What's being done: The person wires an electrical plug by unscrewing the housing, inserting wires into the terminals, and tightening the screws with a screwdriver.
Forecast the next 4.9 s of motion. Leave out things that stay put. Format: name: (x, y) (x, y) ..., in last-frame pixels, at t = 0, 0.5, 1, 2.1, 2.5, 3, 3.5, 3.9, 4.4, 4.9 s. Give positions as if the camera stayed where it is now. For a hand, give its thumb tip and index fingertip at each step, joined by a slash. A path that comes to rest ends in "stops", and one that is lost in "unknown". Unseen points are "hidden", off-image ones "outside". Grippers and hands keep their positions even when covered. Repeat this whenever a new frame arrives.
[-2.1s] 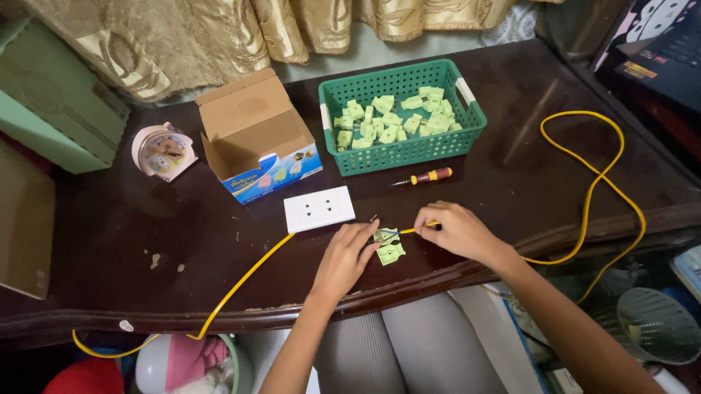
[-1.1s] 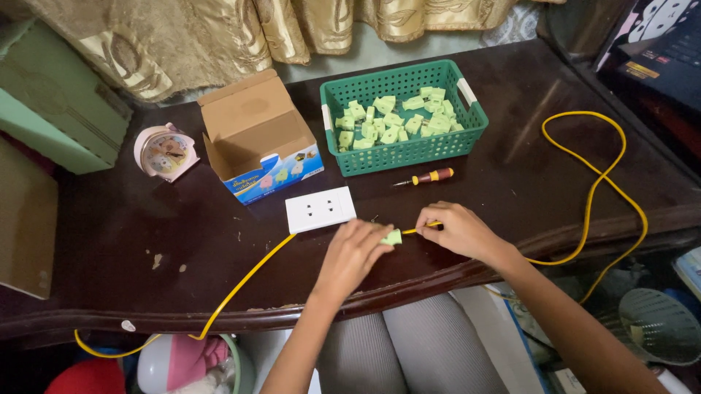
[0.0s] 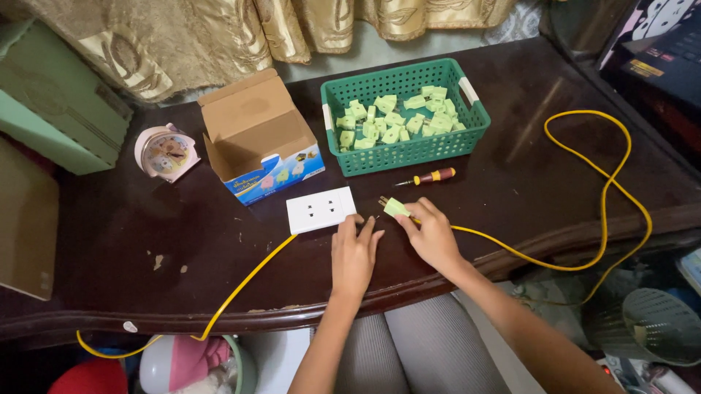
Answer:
light green plug body with prongs: (395, 208) (392, 211) (378, 212) (352, 206) (359, 206) stops
yellow electrical cable: (603, 219) (602, 220) (589, 211) (567, 209) stops
red and yellow screwdriver: (428, 177) (428, 177) (428, 177) (428, 177) (428, 177) (428, 177) (428, 177) (428, 187) (394, 218) (390, 214)
left hand: (382, 233)/(372, 220) (382, 232)/(377, 239) (379, 216)/(371, 218) (357, 213)/(351, 206) stops
right hand: (399, 217)/(401, 210) (395, 220)/(396, 216) (387, 219)/(378, 214) (380, 220)/(379, 213) (370, 210)/(374, 211) (369, 219)/(358, 212) (372, 219)/(362, 210) (427, 193)/(432, 186) (383, 226)/(390, 216) (381, 209)/(388, 216)

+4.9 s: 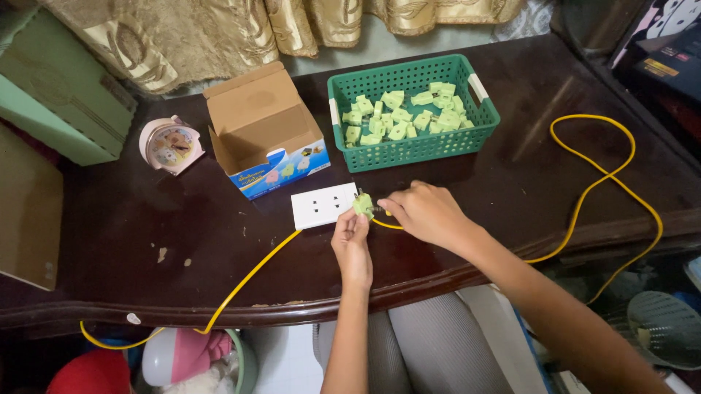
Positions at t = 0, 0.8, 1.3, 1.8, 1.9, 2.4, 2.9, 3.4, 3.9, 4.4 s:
red and yellow screwdriver: (396, 212) (397, 210) (397, 206) (397, 207) (397, 206) (397, 207) (397, 211) (398, 217) (392, 222) (393, 233)
right hand: (387, 207)/(394, 214) (381, 198)/(387, 199) (386, 203)/(403, 208) (385, 221)/(398, 205) (383, 208)/(397, 204) (386, 222)/(391, 201) (375, 212)/(392, 210) (382, 201)/(398, 220) (378, 222)/(395, 219) (368, 206)/(374, 231)

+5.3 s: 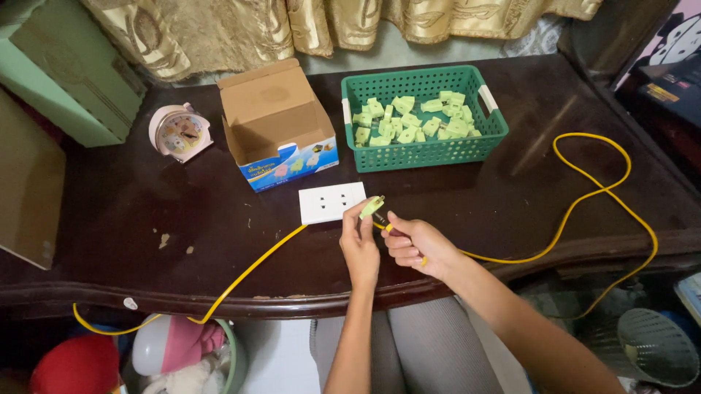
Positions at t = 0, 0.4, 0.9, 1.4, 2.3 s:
light green plug body with prongs: (371, 207) (368, 207) (363, 208) (368, 208) (352, 186)
yellow electrical cable: (567, 214) (571, 216) (572, 216) (581, 212) (545, 193)
red and yellow screwdriver: (399, 236) (397, 240) (435, 190) (442, 189) (442, 189)
left hand: (366, 215)/(368, 202) (363, 218)/(362, 204) (361, 212)/(361, 199) (374, 217)/(363, 199) (360, 211)/(302, 180)
right hand: (387, 212)/(398, 235) (388, 222)/(386, 232) (425, 191)/(428, 185) (405, 203)/(406, 204) (349, 189)/(352, 181)

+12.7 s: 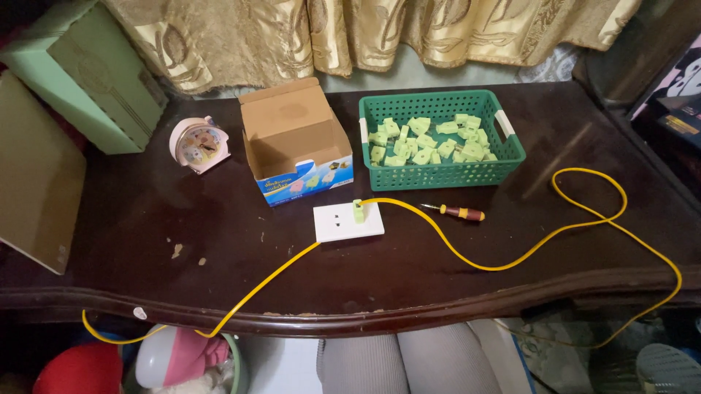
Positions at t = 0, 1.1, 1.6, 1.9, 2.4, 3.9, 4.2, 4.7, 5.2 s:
right hand: (410, 376)/(408, 381) (342, 320)/(337, 324) (353, 227)/(363, 209) stops

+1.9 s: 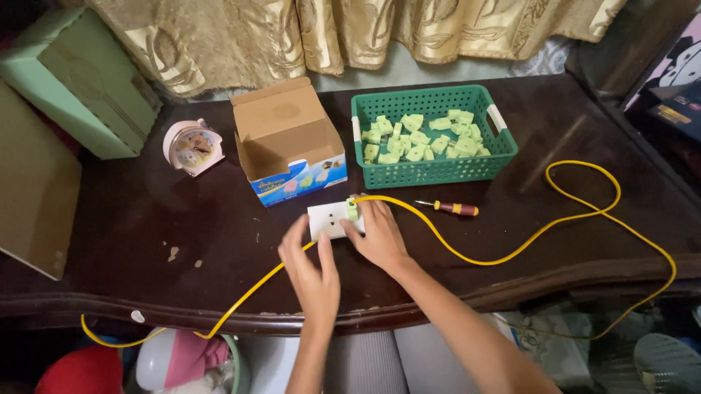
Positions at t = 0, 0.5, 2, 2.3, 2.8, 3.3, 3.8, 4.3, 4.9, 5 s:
left hand: (322, 237)/(306, 218) (340, 238)/(321, 198) (357, 232)/(315, 202) stops

